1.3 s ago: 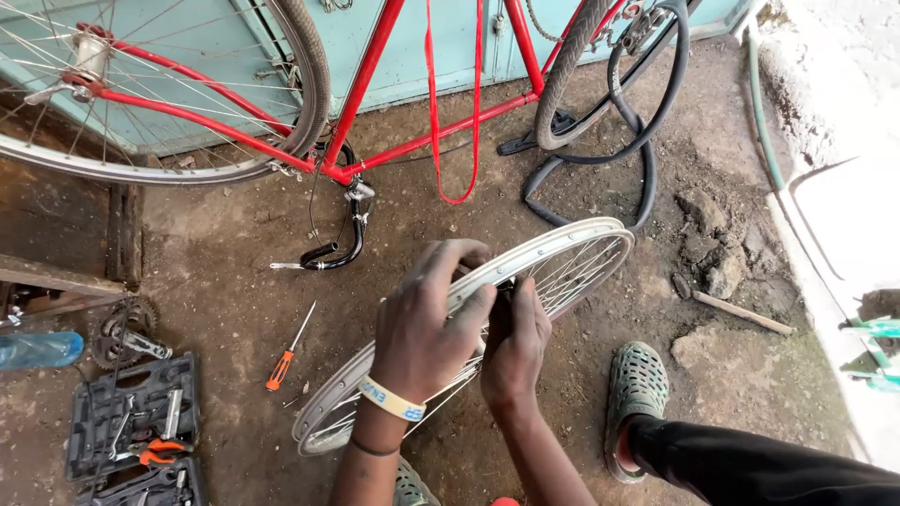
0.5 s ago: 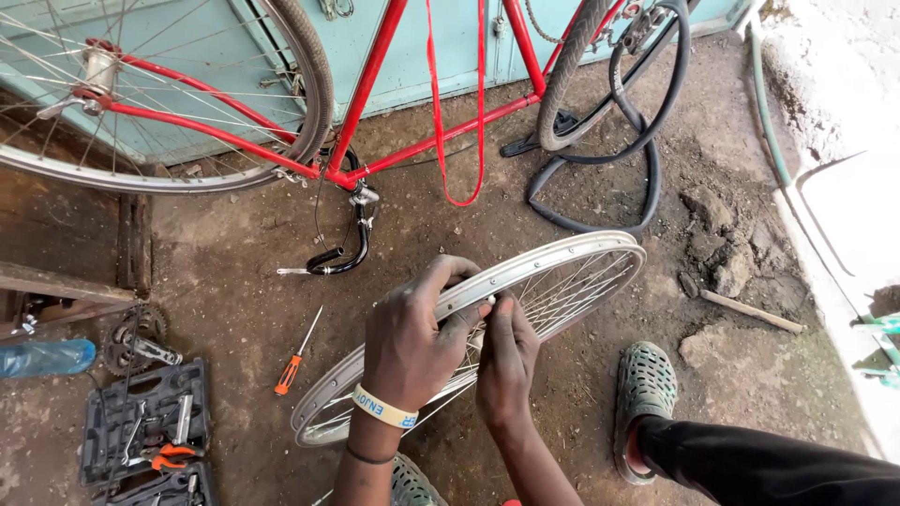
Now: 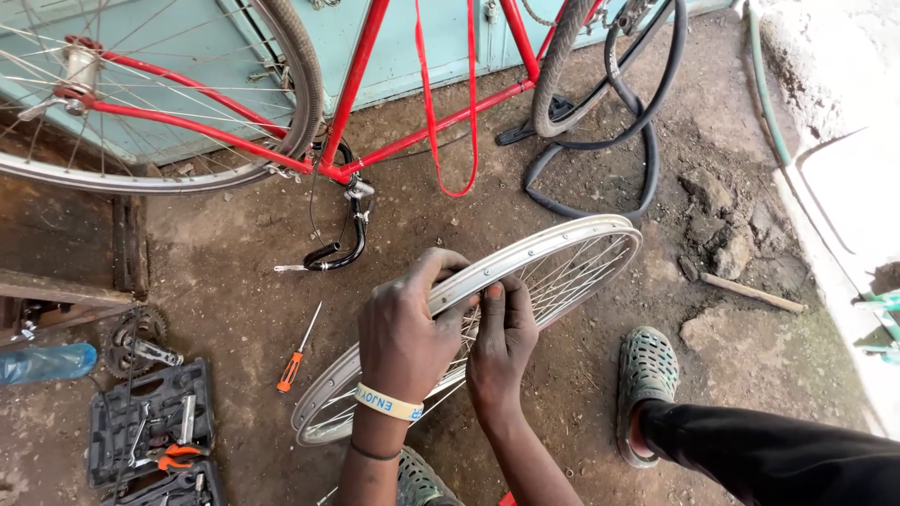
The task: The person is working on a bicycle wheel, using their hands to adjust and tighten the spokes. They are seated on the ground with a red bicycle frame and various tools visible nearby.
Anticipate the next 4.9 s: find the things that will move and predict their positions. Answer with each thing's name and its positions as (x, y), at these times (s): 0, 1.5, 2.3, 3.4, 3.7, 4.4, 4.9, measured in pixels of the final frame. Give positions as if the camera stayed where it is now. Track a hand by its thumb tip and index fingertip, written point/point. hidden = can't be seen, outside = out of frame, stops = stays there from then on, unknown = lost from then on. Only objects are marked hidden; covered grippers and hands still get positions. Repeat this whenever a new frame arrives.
silver spoked bicycle wheel without tire: (467, 330) (445, 316) (452, 318) (434, 320) (428, 319) (432, 330) (425, 332)
small black and silver spoke wrench: hidden (436, 271) (454, 273) (442, 267) (441, 262) (459, 288) (449, 282)
left hand: (476, 294)/(464, 272) (429, 276)/(419, 263) (439, 280)/(436, 264) (433, 279)/(404, 232) (420, 274)/(409, 232) (430, 296)/(427, 249) (422, 287)/(415, 242)
right hand: (493, 288)/(477, 288) (434, 285)/(445, 261) (459, 282)/(461, 276) (451, 263)/(466, 251) (455, 259)/(425, 236) (484, 283)/(468, 267) (465, 272)/(431, 250)

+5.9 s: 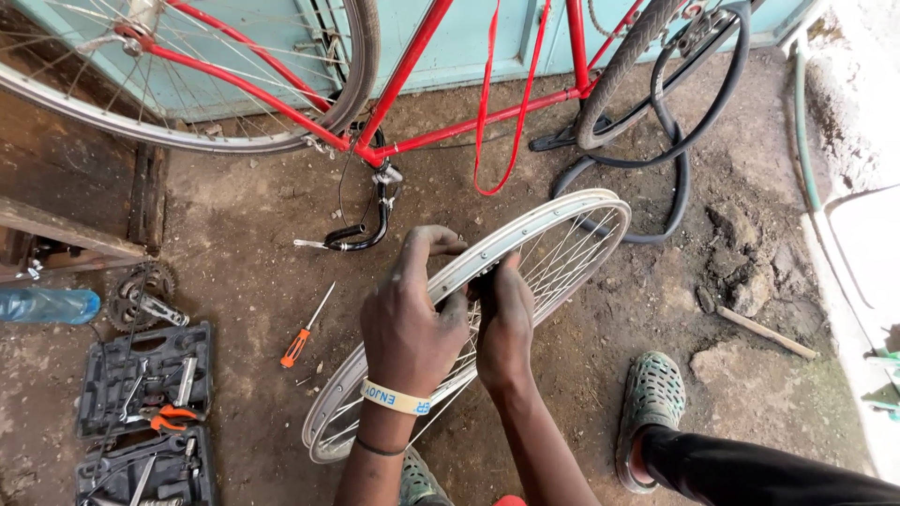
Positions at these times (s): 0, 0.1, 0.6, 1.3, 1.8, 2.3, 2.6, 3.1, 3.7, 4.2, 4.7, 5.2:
silver spoked bicycle wheel without tire: (467, 325) (466, 324) (468, 326) (466, 330) (468, 331) (466, 326) (469, 322) (468, 317) (446, 321) (445, 317) (437, 303) (457, 304)
small black and silver spoke wrench: (481, 282) (487, 273) (477, 292) (486, 290) (501, 269) (516, 247) (517, 251) (488, 257) (445, 268) (435, 268) (412, 249) (420, 278)
left hand: (454, 295)/(455, 239) (455, 293)/(457, 239) (450, 304)/(454, 253) (463, 296)/(464, 241) (474, 291)/(470, 256) (471, 270)/(452, 256) (471, 270)/(454, 262) (457, 265)/(440, 257) (438, 255)/(427, 225) (430, 265)/(412, 225) (407, 236)/(395, 217) (440, 248)/(424, 228)
right hand: (511, 263)/(472, 283) (483, 273)/(464, 274) (503, 272)/(484, 258) (486, 261)/(474, 277) (501, 275)/(487, 270) (507, 260)/(511, 258) (509, 266)/(516, 260) (509, 232)/(488, 228) (454, 272)/(457, 251) (437, 276)/(432, 251) (423, 239)/(406, 273) (411, 249)/(398, 260)

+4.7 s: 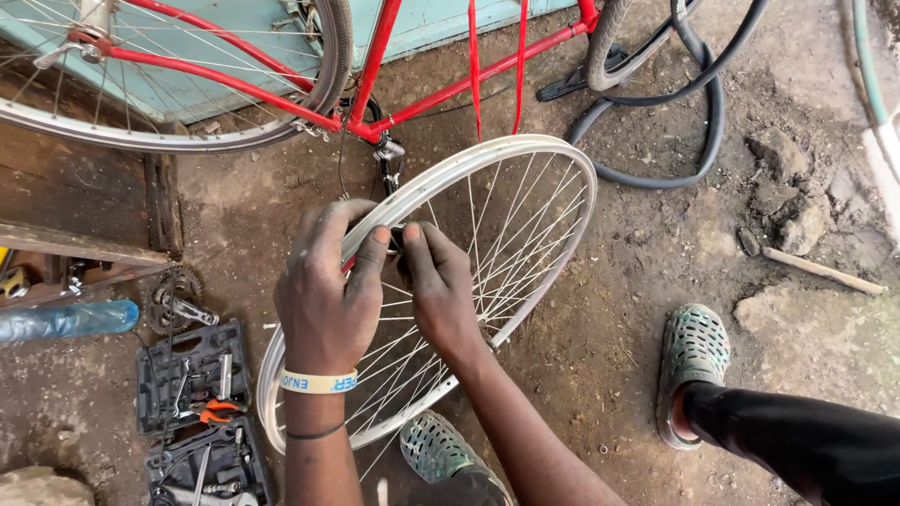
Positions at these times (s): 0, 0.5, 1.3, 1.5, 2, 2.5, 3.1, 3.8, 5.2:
silver spoked bicycle wheel without tire: (429, 295) (450, 295) (512, 311) (502, 286) (476, 265) (461, 258) (440, 263) (444, 261) (436, 261)
small black and silver spoke wrench: (398, 238) (416, 266) (441, 229) (448, 219) (466, 193) (445, 190) (412, 190) (425, 193) (401, 200)
left hand: (385, 227)/(372, 206) (422, 236)/(404, 215) (528, 272)/(515, 237) (507, 214)/(491, 184) (445, 196)/(450, 155) (422, 194)/(427, 155) (385, 196)/(392, 156) (401, 196)/(407, 158) (378, 195)/(371, 172)
right hand: (409, 226)/(395, 264) (401, 236)/(390, 249) (492, 285)/(478, 310) (470, 250)/(468, 267) (462, 204)/(466, 202) (439, 204)/(444, 194) (408, 202)/(408, 198) (436, 197)/(429, 188) (420, 193)/(393, 224)

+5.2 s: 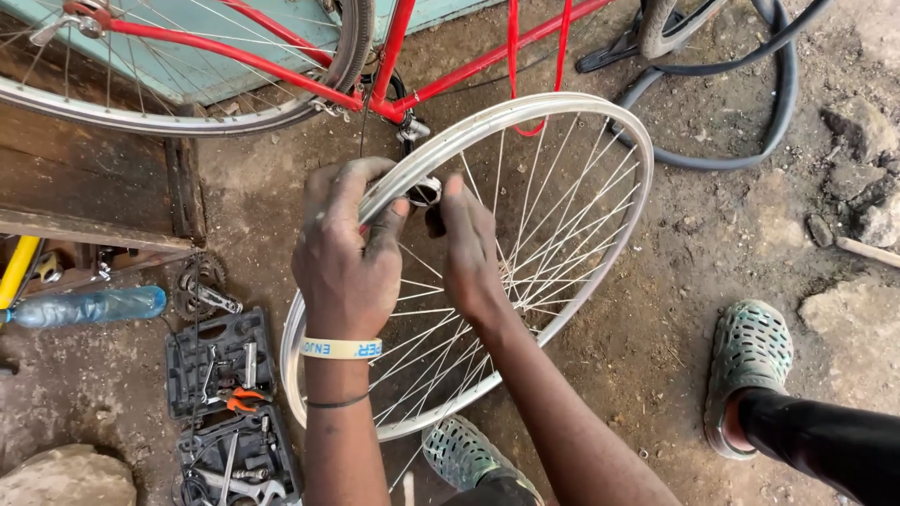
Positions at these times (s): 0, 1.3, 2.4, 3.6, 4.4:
silver spoked bicycle wheel without tire: (468, 267) (474, 267) (461, 287) (513, 291) (502, 295)
small black and silver spoke wrench: (426, 193) (425, 202) (422, 199) (548, 189) (502, 177)
left hand: (399, 189)/(390, 161) (404, 204)/(396, 170) (403, 191)/(398, 159) (457, 186)/(453, 159) (447, 198)/(439, 168)
right hand: (449, 185)/(416, 219) (415, 221)/(430, 167) (436, 159)/(416, 193) (533, 205)/(545, 190) (526, 167)/(511, 161)

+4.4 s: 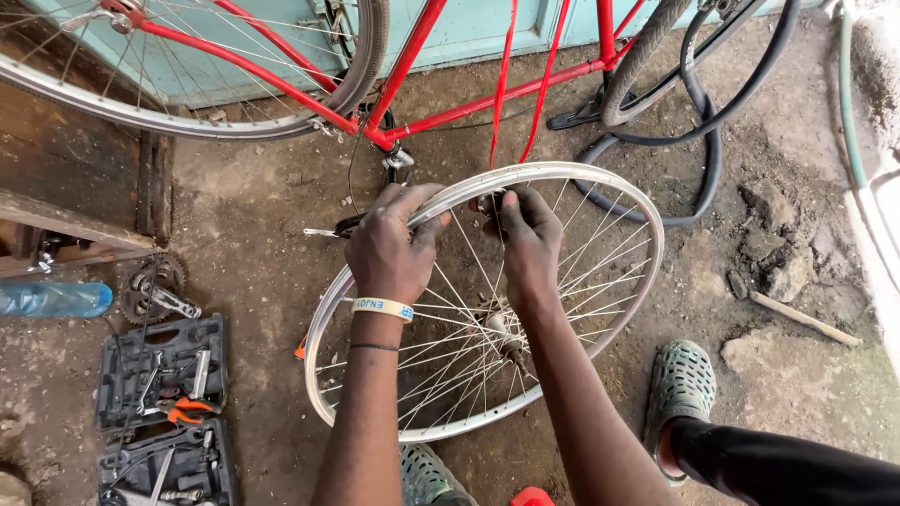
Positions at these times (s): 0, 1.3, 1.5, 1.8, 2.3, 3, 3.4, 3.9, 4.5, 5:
silver spoked bicycle wheel without tire: (484, 302) (486, 310) (478, 313) (477, 315) (476, 318) (474, 324) (476, 327) (474, 328) (474, 326) (485, 321)
small black and silver spoke wrench: (491, 202) (485, 222) (478, 224) (483, 222) (483, 226) (476, 232) (488, 237) (519, 219) (518, 217) (506, 233)
left hand: (445, 214)/(440, 188) (455, 219)/(464, 186) (457, 220)/(455, 192) (460, 227)/(459, 195) (446, 234)/(462, 199) (450, 234)/(461, 204) (454, 237)/(462, 210) (454, 239)/(459, 210) (454, 235)/(459, 211) (479, 234)/(475, 197)
right hand: (512, 196)/(499, 191) (467, 223)/(478, 188) (489, 223)/(482, 202) (505, 215)/(476, 251) (466, 228)/(475, 197) (491, 219)/(475, 232) (490, 233)/(486, 236) (513, 227)/(521, 218) (503, 217)/(519, 210) (486, 231)/(515, 191)

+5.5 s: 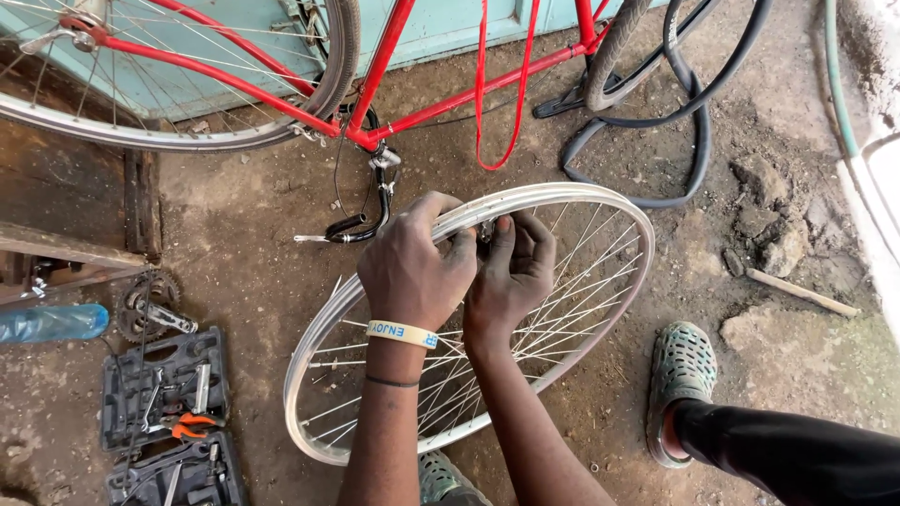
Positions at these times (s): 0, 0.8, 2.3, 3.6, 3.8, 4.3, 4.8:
silver spoked bicycle wheel without tire: (470, 323) (452, 330) (458, 333) (488, 343) (503, 330) (536, 281) (565, 290)
small black and silver spoke wrench: (487, 232) (465, 221) (485, 237) (518, 260) (530, 239) (611, 196) hidden
left hand: (464, 234)/(459, 213) (443, 221)/(429, 205) (459, 226)/(446, 214) (448, 196)/(473, 160) (446, 220)/(457, 202) (462, 194)/(472, 204) (498, 205)/(503, 217)
right hand: (506, 221)/(519, 212) (455, 226)/(470, 189) (501, 225)/(462, 232) (473, 270)/(487, 279) (498, 246)/(501, 255) (581, 163)/(587, 160) (548, 188)/(550, 193)

